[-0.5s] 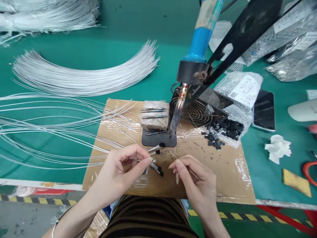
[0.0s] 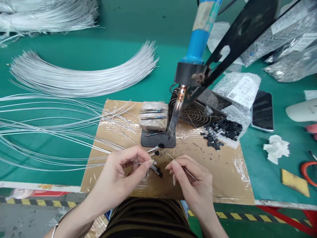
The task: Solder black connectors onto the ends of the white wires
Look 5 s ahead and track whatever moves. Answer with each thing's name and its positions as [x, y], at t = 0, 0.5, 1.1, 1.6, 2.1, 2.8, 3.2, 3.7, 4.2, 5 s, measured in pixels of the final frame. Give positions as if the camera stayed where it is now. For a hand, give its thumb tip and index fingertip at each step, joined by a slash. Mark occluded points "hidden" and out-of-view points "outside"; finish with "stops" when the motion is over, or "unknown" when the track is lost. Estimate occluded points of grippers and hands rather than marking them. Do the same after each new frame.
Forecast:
thin silver solder wire: [188, 172] [181, 178] [181, 170] [179, 177] [203, 175] [233, 172] [226, 171] [208, 172] [193, 173] [192, 171]
small bunch of white wires: [54, 136] [53, 138] [52, 136] [80, 139] [83, 140] [74, 138] [76, 136] [76, 136] [80, 135] [81, 134]
small black connector: hidden hidden hidden hidden [210, 139] [209, 145] [202, 149] [183, 157] [167, 159] [166, 159]
left hand: [151, 161]/[151, 168] [153, 165]/[153, 176] [115, 149]/[124, 151] [154, 165]/[155, 174] [158, 163]/[156, 168] [156, 159]/[156, 167] [156, 159]/[155, 163] [156, 158]/[154, 163] [161, 161]/[163, 167] [163, 159]/[162, 165]
right hand: [173, 163]/[166, 172] [158, 163]/[161, 178] [168, 163]/[168, 177] [162, 165]/[163, 177] [209, 141]/[214, 144] [212, 145]/[209, 142] [204, 147]/[202, 147] [185, 153]/[180, 155] [169, 157]/[166, 159] [169, 157]/[166, 158]

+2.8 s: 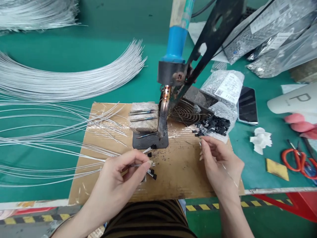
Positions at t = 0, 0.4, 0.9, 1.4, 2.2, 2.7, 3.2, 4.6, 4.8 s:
thin silver solder wire: [224, 167] [217, 166] [200, 170] [185, 172] [185, 171] [185, 172] [194, 181] [186, 168] [187, 168]
small bunch of white wires: [54, 148] [56, 146] [56, 146] [60, 144] [61, 144] [60, 144] [59, 143] [61, 132] [61, 132]
small black connector: [201, 143] [194, 148] [175, 157] [159, 161] [158, 161] [159, 161] [159, 157] [162, 142] [162, 142]
left hand: [149, 162]/[149, 170] [148, 161]/[148, 166] [149, 160]/[147, 166] [153, 163]/[156, 170] [155, 161]/[155, 168] [154, 161]/[155, 169] [153, 157]/[153, 163] [155, 142]/[156, 146] [156, 141]/[156, 146]
right hand: [203, 142]/[201, 139] [196, 145]/[194, 146] [177, 153]/[173, 155] [161, 159]/[158, 161] [161, 159]/[158, 160] [161, 160]/[159, 161] [181, 156]/[173, 140] [167, 152]/[174, 160] [169, 152]/[175, 160]

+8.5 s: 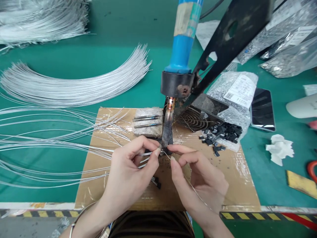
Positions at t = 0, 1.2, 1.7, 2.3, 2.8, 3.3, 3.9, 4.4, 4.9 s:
thin silver solder wire: [191, 186] [190, 186] [190, 187] [190, 187] [189, 187] [189, 186] [189, 186] [187, 184] [186, 192]
small bunch of white wires: [59, 143] [58, 144] [57, 144] [57, 143] [57, 143] [57, 143] [57, 143] [55, 145] [50, 149]
small black connector: [167, 151] [167, 152] [167, 152] [167, 152] [167, 152] [167, 152] [166, 152] [164, 165] [165, 179]
left hand: [158, 151]/[160, 157] [157, 152]/[159, 159] [156, 153]/[159, 158] [156, 153]/[159, 159] [156, 153]/[160, 158] [156, 153]/[160, 159] [156, 153]/[159, 159] [156, 166]/[159, 171] [71, 163]/[61, 187]
right hand: [173, 163]/[176, 171] [172, 164]/[174, 172] [171, 164]/[174, 170] [171, 162]/[173, 168] [171, 163]/[172, 168] [171, 162]/[172, 167] [172, 163]/[173, 168] [169, 162]/[168, 173] [168, 177]/[170, 184]

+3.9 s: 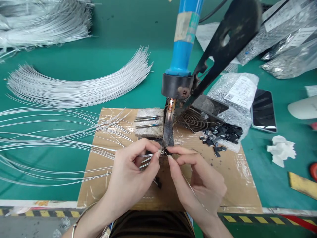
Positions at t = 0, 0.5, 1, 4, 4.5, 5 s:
thin silver solder wire: [190, 186] [188, 183] [187, 192] hidden [177, 195] [171, 203]
small bunch of white wires: [61, 142] [58, 145] [42, 151] [14, 201] stops
small black connector: [167, 152] [165, 164] [166, 178] [156, 186] [156, 186] hidden
small bunch of white wires: hidden hidden hidden [6, 150] outside outside
left hand: [157, 153]/[160, 159] [156, 165]/[159, 171] [75, 162]/[64, 185] [55, 132]/[61, 137] [57, 177]/[52, 200] [66, 180]/[62, 201]
right hand: [172, 163]/[174, 168] [170, 162]/[169, 172] [169, 176]/[170, 184] unknown

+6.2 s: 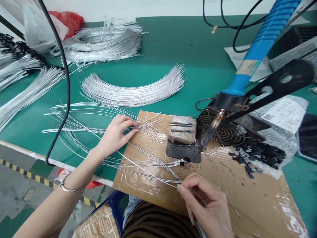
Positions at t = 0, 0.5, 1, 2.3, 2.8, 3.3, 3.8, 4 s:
thin silver solder wire: [203, 204] [204, 206] [204, 205] [201, 202] [205, 203] [248, 215] [292, 227] [303, 230]
small bunch of white wires: [97, 137] [95, 137] [95, 137] [101, 138] [108, 137] [125, 145] [121, 143] [121, 142]
small black connector: hidden hidden hidden hidden hidden hidden [250, 173] [249, 180]
left hand: [137, 128]/[137, 128] [137, 126]/[137, 128] [136, 131]/[134, 133] [155, 170]/[149, 182] [171, 184]/[177, 189] [178, 174]/[176, 178] [181, 171]/[179, 176] [181, 171]/[180, 176]
right hand: [179, 183]/[181, 198] [179, 185]/[182, 202] [180, 185]/[183, 202] [173, 184]/[176, 193] [179, 182]/[182, 194] [271, 184]/[225, 176] [251, 174]/[254, 175] [254, 176]/[256, 175]

